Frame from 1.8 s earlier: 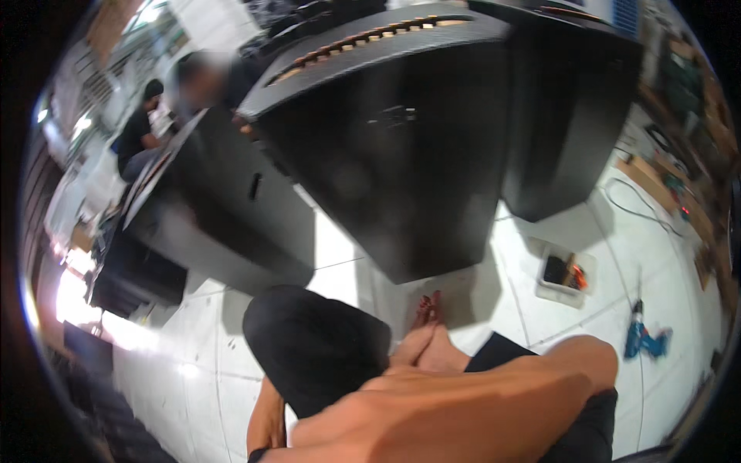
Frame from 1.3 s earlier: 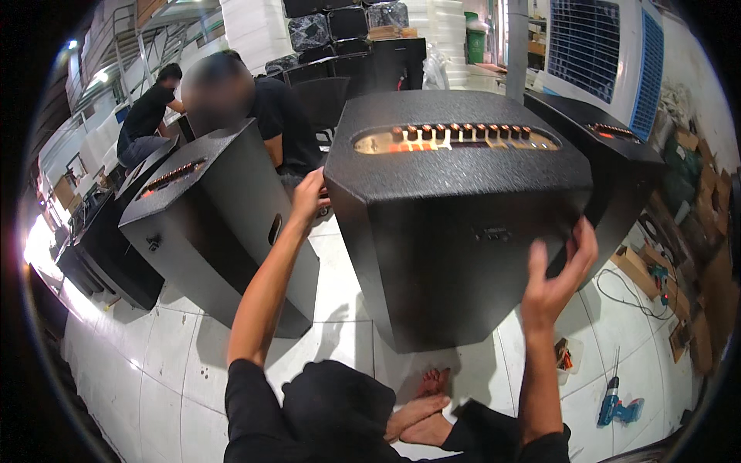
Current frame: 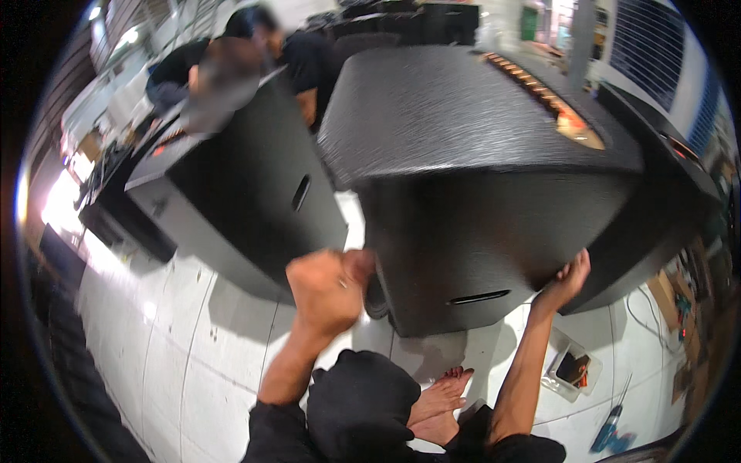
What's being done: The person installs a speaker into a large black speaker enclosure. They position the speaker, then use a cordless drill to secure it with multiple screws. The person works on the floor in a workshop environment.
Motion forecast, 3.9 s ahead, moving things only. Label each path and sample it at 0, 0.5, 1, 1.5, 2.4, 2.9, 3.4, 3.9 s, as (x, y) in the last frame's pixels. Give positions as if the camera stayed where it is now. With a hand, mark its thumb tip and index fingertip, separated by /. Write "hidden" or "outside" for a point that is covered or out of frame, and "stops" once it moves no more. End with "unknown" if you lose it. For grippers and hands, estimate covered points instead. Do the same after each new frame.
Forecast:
large black speaker enclosure: (475, 191) (486, 185) (484, 194) (501, 206) (491, 201) stops
left hand: (364, 251)/(361, 262) (369, 93)/(391, 109) (342, 146)/(355, 156) (386, 220)/(382, 206) (455, 312)/(445, 317) (472, 294)/(483, 293) (455, 275)/(485, 276) (454, 266)/(477, 279)
right hand: (580, 256)/(578, 248) (503, 289)/(559, 272) (584, 204)/(586, 197) (600, 245)/(588, 237) (510, 288)/(503, 280) (528, 277)/(517, 276) (520, 276)/(507, 278) (528, 260)/(501, 278)

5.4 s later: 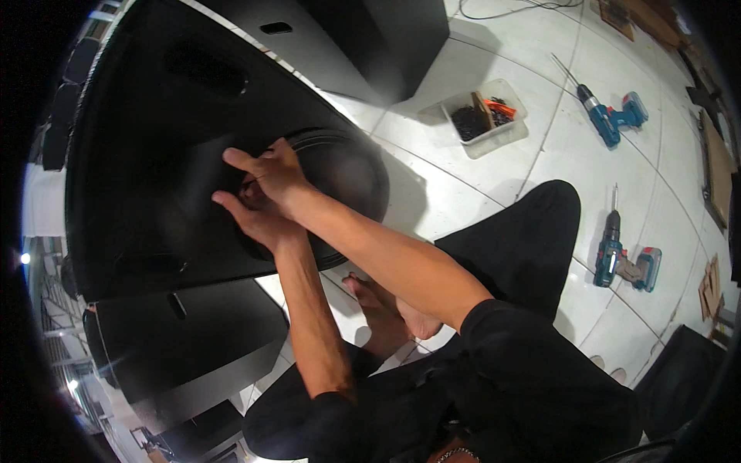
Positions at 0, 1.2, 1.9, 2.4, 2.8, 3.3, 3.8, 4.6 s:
blue cordless drill with long bit: (601, 117) (601, 117) (602, 119) (584, 239) (558, 209) (564, 260) (554, 263) (554, 263)
left hand: (212, 202)/(246, 176) (207, 199)/(239, 181) (209, 212)/(225, 194) (215, 206)/(234, 190) (212, 209)/(246, 189) (212, 205)/(247, 188) (216, 205)/(239, 187) (208, 209)/(241, 189)
right hand: (226, 153)/(257, 154) (482, 116)/(500, 107) (587, 107)/(599, 102) (551, 231)/(561, 211) (534, 195)/(545, 181) (547, 230)/(552, 228) (488, 123)/(474, 121) (529, 149)/(527, 140)

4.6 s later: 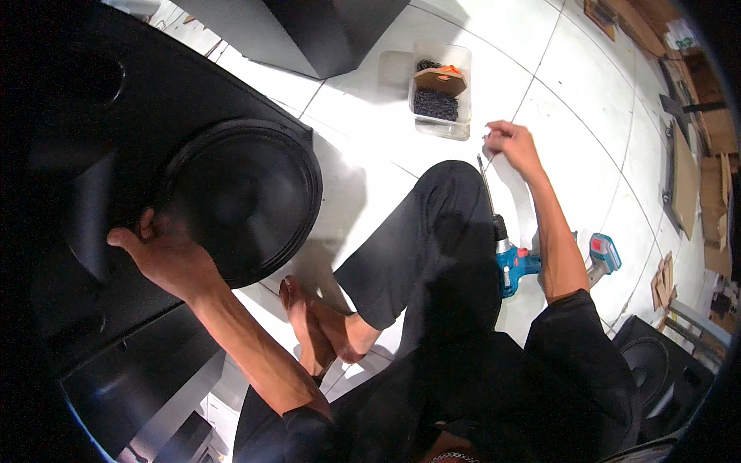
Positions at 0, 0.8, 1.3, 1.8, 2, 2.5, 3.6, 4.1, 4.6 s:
blue cordless drill with long bit: (509, 263) (509, 263) (511, 264) (530, 298) (472, 289) (419, 288) (419, 274) (364, 304) (342, 300)
small black screw: (485, 138) (476, 153) (400, 123) (268, 91) (215, 85) (201, 115) (188, 107) (163, 124) (158, 133)
left hand: (111, 246)/(145, 209) (115, 243)/(152, 212) (119, 236)/(142, 201) (118, 226)/(156, 193) (122, 216)/(166, 183) (123, 224)/(175, 195) (124, 226)/(173, 201) stops
right hand: (487, 137)/(485, 127) (490, 166)/(483, 151) (524, 266)/(516, 238) (513, 275)/(528, 244) (475, 253)/(455, 253) (426, 282)/(436, 237) (430, 261)/(436, 246) (381, 278)/(411, 245) (370, 275)/(386, 234)

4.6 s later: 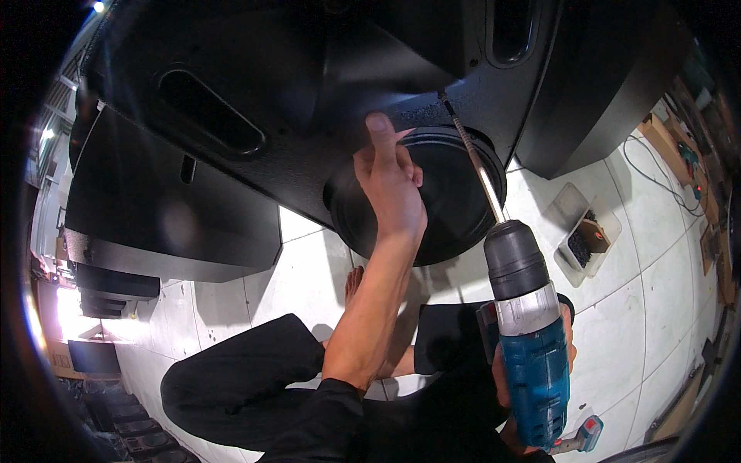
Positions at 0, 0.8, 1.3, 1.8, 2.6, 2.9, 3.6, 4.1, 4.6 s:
blue cordless drill with long bit: (530, 333) (583, 357) (587, 347) stops
left hand: (376, 121)/(399, 143) (554, 247)/(551, 245) (572, 255)/(571, 251) (564, 254)/(572, 251) (566, 261)/(570, 252) (567, 257)/(569, 256) (575, 251)/(575, 252) (577, 248)/(576, 252) (579, 240)/(576, 251)
right hand: (501, 330)/(531, 312) (571, 380)/(579, 343) (571, 374)/(581, 332) stops

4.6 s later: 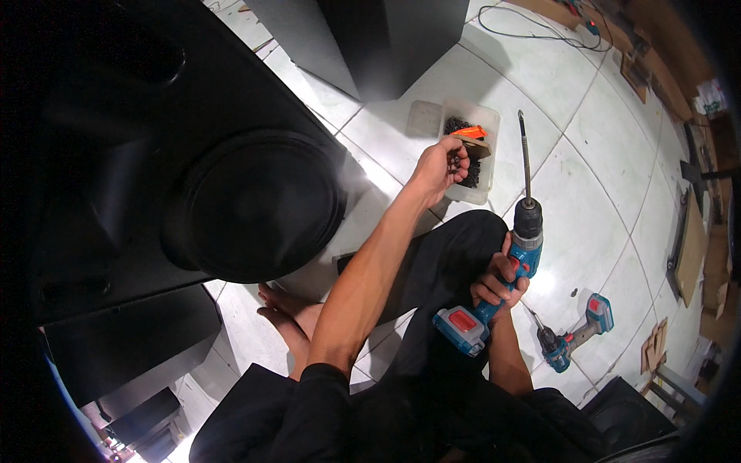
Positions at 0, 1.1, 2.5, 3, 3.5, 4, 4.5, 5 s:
blue cordless drill with long bit: (522, 255) (520, 255) (396, 342) (362, 368) (359, 372) (383, 364) (366, 363) (329, 369)
handful of black screws: (454, 163) (409, 175) (184, 265) (175, 265) (178, 259) (198, 256) stops
left hand: (459, 142)/(462, 155) (403, 144)/(419, 150) (149, 238)/(176, 224) (150, 243)/(166, 213) (153, 235)/(169, 210) (181, 235)/(187, 228) (186, 232)/(191, 231) (187, 231)/(192, 230)
right hand: (524, 284)/(509, 231) (513, 291)/(497, 263) (373, 353)/(395, 326) (343, 372)/(360, 355) (352, 371)/(362, 355) (376, 389)/(390, 348) (359, 366)/(371, 355) (315, 379)/(332, 357)

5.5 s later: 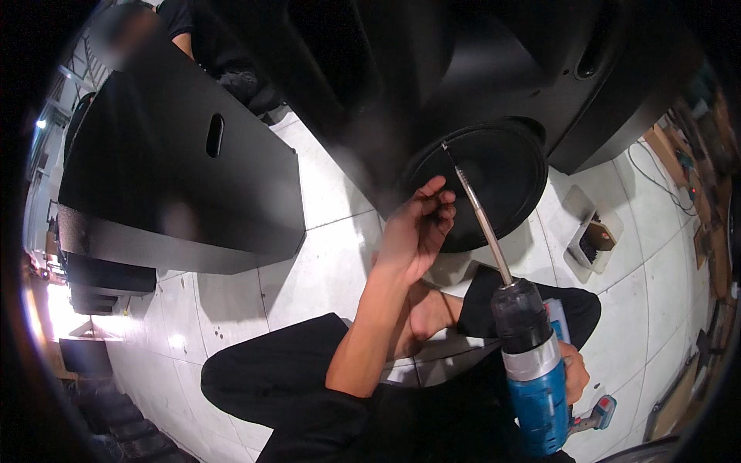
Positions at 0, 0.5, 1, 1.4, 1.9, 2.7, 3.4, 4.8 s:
blue cordless drill with long bit: (534, 367) (545, 360) (545, 355) (504, 369) (501, 362) (496, 360) (483, 351) (596, 334)
handful of black screws: (431, 216) (398, 213) (399, 204) (415, 167) (412, 158) (428, 181) (431, 179) (521, 179)
left hand: (431, 196)/(441, 181) (381, 176)/(412, 184) (381, 159)/(410, 169) (407, 120)/(444, 109) (404, 110)/(439, 105) (419, 146)/(442, 139) (431, 150)/(443, 142) (539, 149)/(546, 152)
right hand: (522, 361)/(541, 337) (528, 358)/(537, 342) (535, 356)/(529, 345) (496, 409)/(501, 363) (496, 382)/(495, 360) (473, 371)/(502, 353) (480, 359)/(499, 347) (568, 354)/(583, 332)

